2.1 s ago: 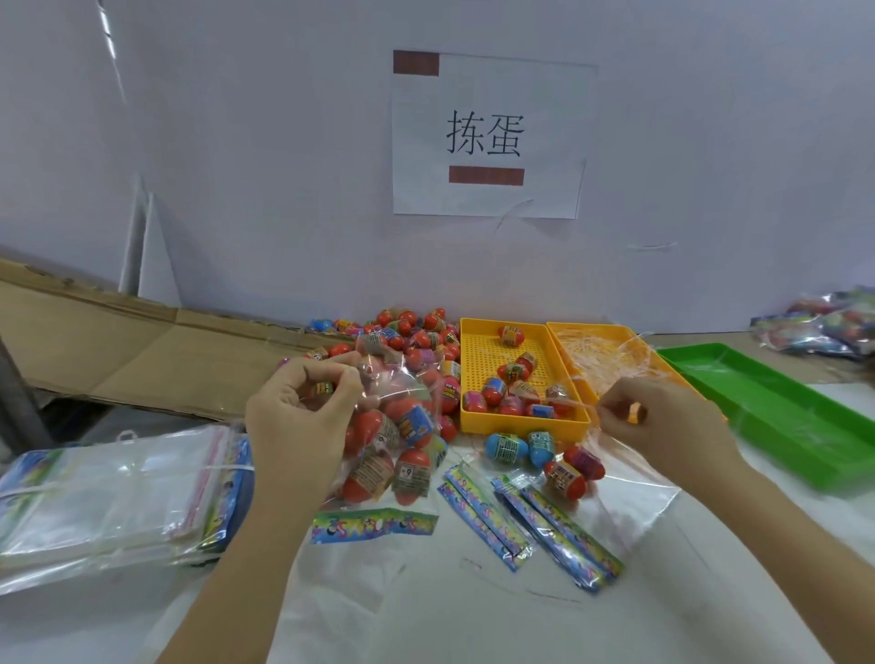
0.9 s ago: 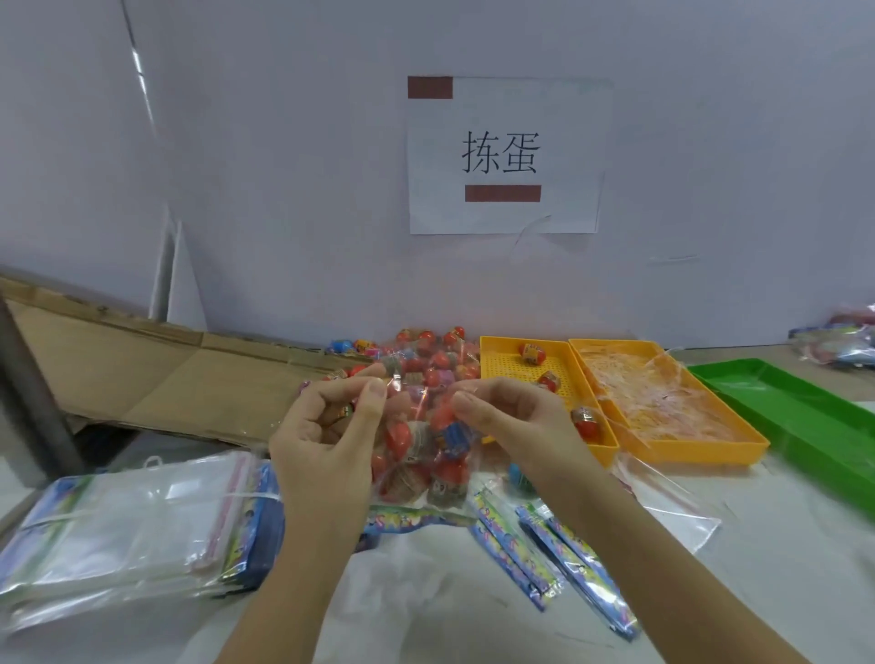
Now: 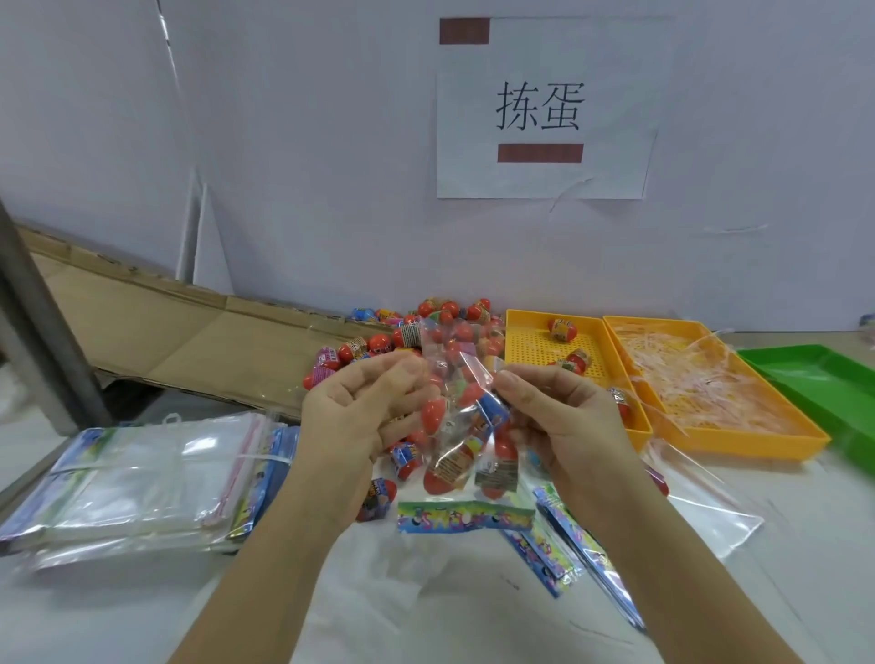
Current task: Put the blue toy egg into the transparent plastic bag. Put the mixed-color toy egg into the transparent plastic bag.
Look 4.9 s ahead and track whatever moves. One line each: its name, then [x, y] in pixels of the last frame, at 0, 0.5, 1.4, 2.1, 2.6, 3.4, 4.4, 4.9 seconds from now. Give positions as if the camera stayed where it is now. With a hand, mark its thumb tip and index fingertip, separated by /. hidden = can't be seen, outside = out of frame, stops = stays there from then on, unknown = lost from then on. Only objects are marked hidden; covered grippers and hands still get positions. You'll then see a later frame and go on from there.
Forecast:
clear plastic bag of red toy eggs: [465, 445] [447, 429] [453, 441] [466, 454] [459, 467] [469, 458] [523, 401] [757, 371]
left hand: [415, 368]/[414, 355] [406, 377]/[413, 368] [408, 377]/[413, 361] [410, 376]/[445, 368] [401, 385]/[421, 404] [465, 419]/[435, 408] [458, 443]/[432, 325] unknown
right hand: [495, 388]/[489, 382] [498, 388]/[486, 379] [506, 386]/[493, 379] [517, 392]/[510, 371] [538, 403]/[534, 411] [530, 412]/[506, 412] [556, 370]/[545, 336] unknown

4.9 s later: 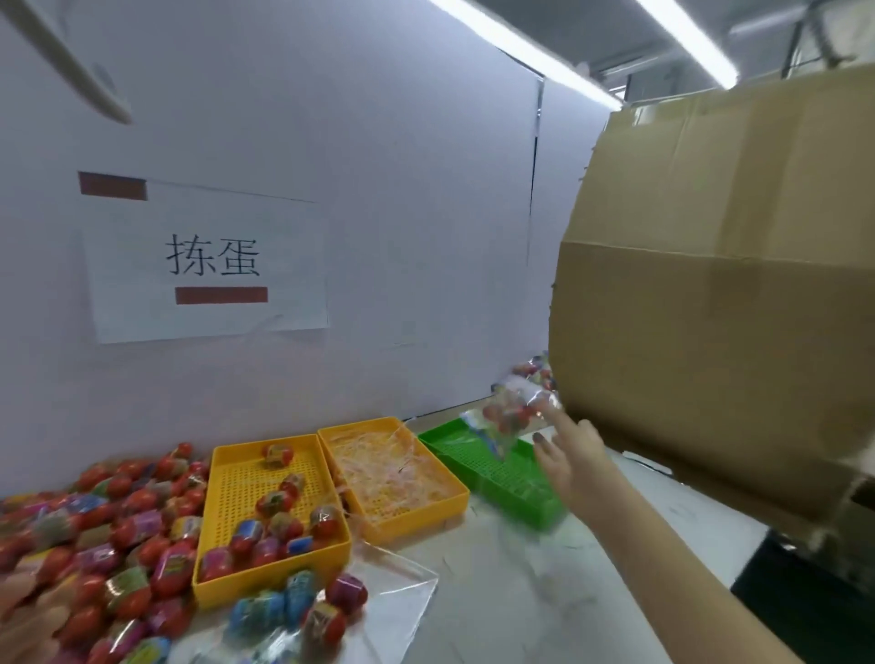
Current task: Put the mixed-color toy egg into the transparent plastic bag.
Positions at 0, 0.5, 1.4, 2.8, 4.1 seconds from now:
clear plastic bag of red toy eggs: [275, 523] [383, 456] stops
transparent plastic bag with colorful header: [362, 623] [323, 595] [217, 521] outside outside
blue toy egg with green label: [148, 650] [148, 650] [148, 650] hidden [107, 636]

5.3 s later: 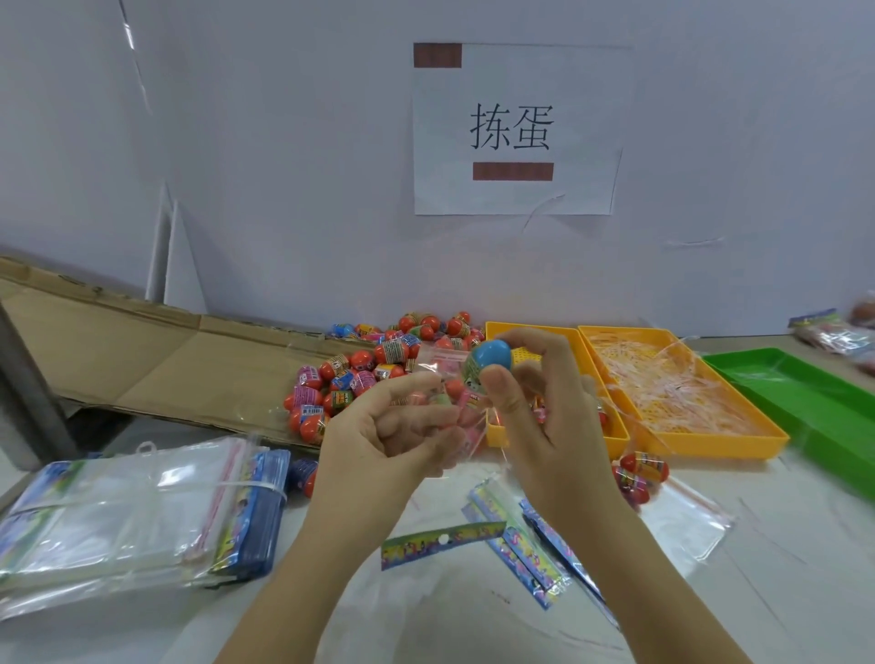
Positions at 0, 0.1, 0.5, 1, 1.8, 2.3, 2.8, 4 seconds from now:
transparent plastic bag with colorful header: [440, 468] [436, 467] [438, 441] [438, 435] [434, 434] [427, 418] [413, 384] [460, 415]
blue toy egg with green label: [487, 363] [486, 364] [458, 384] [463, 383] [434, 418] [426, 434] [404, 406] [436, 440]
blue toy egg with green label: [537, 469] [537, 469] [537, 469] [537, 469] [537, 469] [537, 469] [537, 469] [515, 347]
left hand: [464, 444]/[446, 382] [470, 447]/[444, 375] [469, 430]/[447, 362] [477, 442]/[448, 352] [462, 412]/[407, 330] [423, 393]/[386, 339] [420, 416]/[417, 392] [479, 462]/[451, 377]
right hand: [488, 366]/[490, 345] [484, 363]/[485, 346] [459, 385]/[455, 361] [453, 387]/[469, 372] [442, 406]/[417, 401] [444, 411]/[431, 401] [518, 361]/[514, 345] [519, 361]/[533, 329]

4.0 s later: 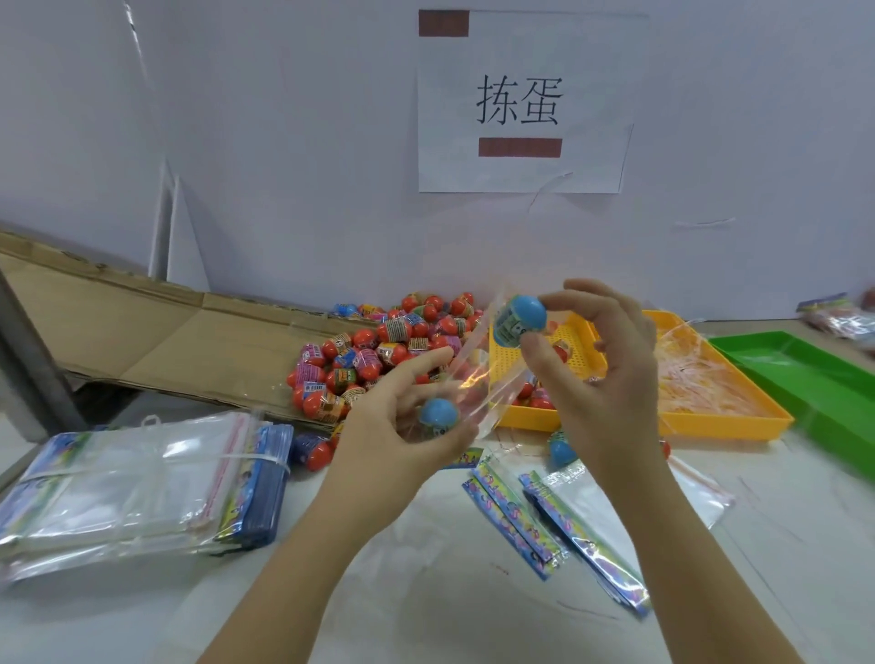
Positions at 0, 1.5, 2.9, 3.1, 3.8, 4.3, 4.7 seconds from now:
transparent plastic bag with colorful header: [462, 390] [384, 355] [466, 401] [463, 412] [413, 388] [420, 385] [446, 397]
blue toy egg with green label: [437, 416] [364, 390] [430, 431] [422, 431] [393, 432] [399, 428] [405, 432]
blue toy egg with green label: [518, 320] [416, 380] [465, 427] [470, 451] [430, 415] [433, 413] [446, 436]
red toy egg with purple-pink label: hidden hidden [481, 353] [461, 397] [382, 373] [393, 370] [417, 392]
red toy egg with pink label: hidden hidden hidden hidden hidden [514, 338] [492, 325]
left hand: [480, 436]/[453, 353] [402, 366]/[388, 331] [499, 443]/[476, 377] [489, 408]/[486, 389] [404, 364]/[416, 367] [411, 362]/[420, 346] [452, 387]/[449, 366]
right hand: [522, 336]/[536, 303] [461, 417]/[455, 384] [484, 344]/[491, 323] [462, 376]/[459, 361] [494, 381]/[488, 343] [507, 351]/[515, 331] [501, 332]/[515, 298]

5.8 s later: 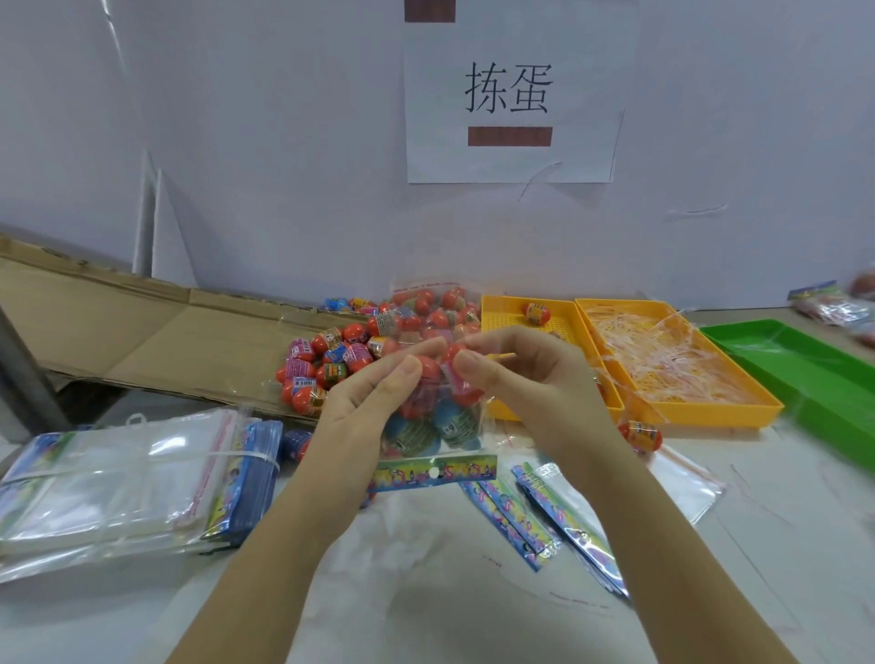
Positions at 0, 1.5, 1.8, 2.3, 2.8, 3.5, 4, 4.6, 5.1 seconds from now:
transparent plastic bag with colorful header: [435, 396] [467, 461] [450, 454] [413, 437] [422, 437] [418, 405] [435, 409] [448, 427] [440, 422]
blue toy egg with green label: [412, 435] hidden [419, 496] [383, 472] [391, 478] [393, 442] [415, 443] [421, 456] [416, 454]
blue toy egg with green label: [457, 424] [459, 503] [455, 489] [426, 467] [434, 472] [439, 432] [458, 435] [469, 458] [463, 451]
red toy egg with purple-pink label: [420, 386] hidden [441, 443] [393, 423] [406, 428] [393, 397] [417, 399] [430, 408] [424, 407]
red toy egg with pink label: [463, 374] [485, 459] [477, 439] [433, 411] [444, 416] [434, 376] [454, 380] [475, 402] [469, 396]
thin clear adhesive backing strip: hidden [472, 370] [539, 343] [626, 350] hidden hidden hidden hidden hidden
left hand: [419, 357]/[441, 337] [484, 414]/[456, 330] [433, 380]/[432, 311] [382, 363]/[358, 298] [396, 369]/[380, 300] [380, 342]/[389, 334] [401, 366]/[405, 346] [419, 370]/[424, 355] [410, 368]/[419, 355]
right hand: [452, 361]/[453, 349] [480, 353]/[473, 352] [574, 309]/[570, 315] [631, 344]/[632, 343] [807, 318]/[786, 303] [437, 377]/[428, 370] [472, 367]/[458, 358] [482, 382]/[474, 371] [480, 392]/[466, 374]

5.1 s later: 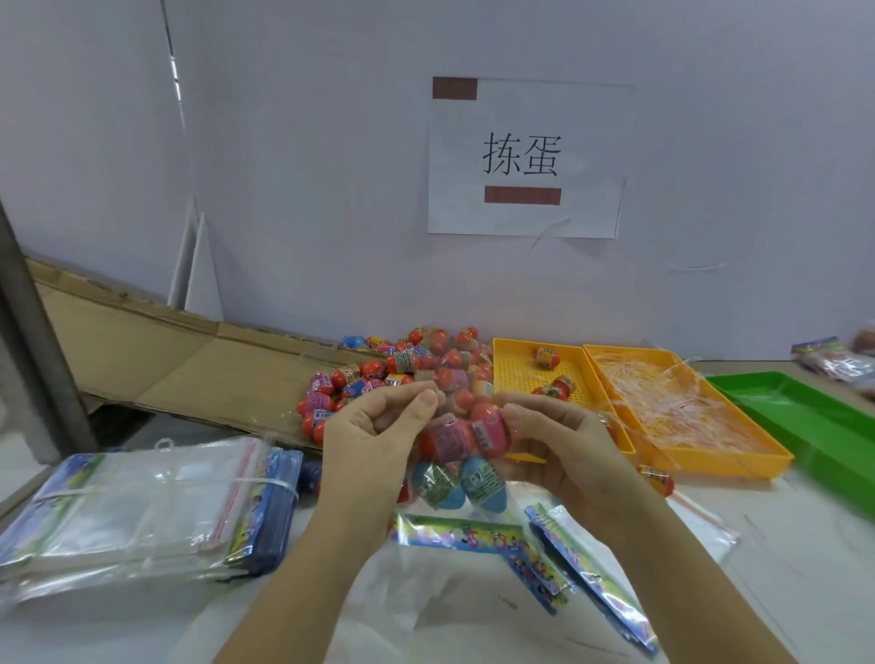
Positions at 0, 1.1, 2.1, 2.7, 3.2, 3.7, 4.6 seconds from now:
transparent plastic bag with colorful header: [461, 455] [474, 465] [486, 480] [486, 475] [488, 463] [491, 462] [494, 457]
blue toy egg with green label: [437, 485] [449, 489] [457, 494] [457, 488] [455, 472] [461, 470] [465, 470]
blue toy egg with green label: [483, 483] [498, 486] [511, 491] [509, 486] [509, 479] [515, 473] [516, 479]
red toy egg with purple-pink label: [446, 440] [448, 442] [467, 446] [469, 442] [472, 427] stops
red toy egg with pink label: [488, 430] [495, 433] [512, 434] [514, 434] [517, 423] stops
left hand: [434, 402]/[443, 390] [420, 413]/[452, 397] [418, 435]/[439, 448] [470, 457]/[438, 430] [469, 435]/[468, 405] [462, 439]/[468, 403] [456, 408]/[435, 416]
right hand: [499, 427]/[485, 410] [512, 416]/[503, 394] [541, 425]/[568, 436] [547, 425]/[567, 436] [552, 420]/[573, 435] [570, 397]/[562, 429] [506, 465]/[498, 406]

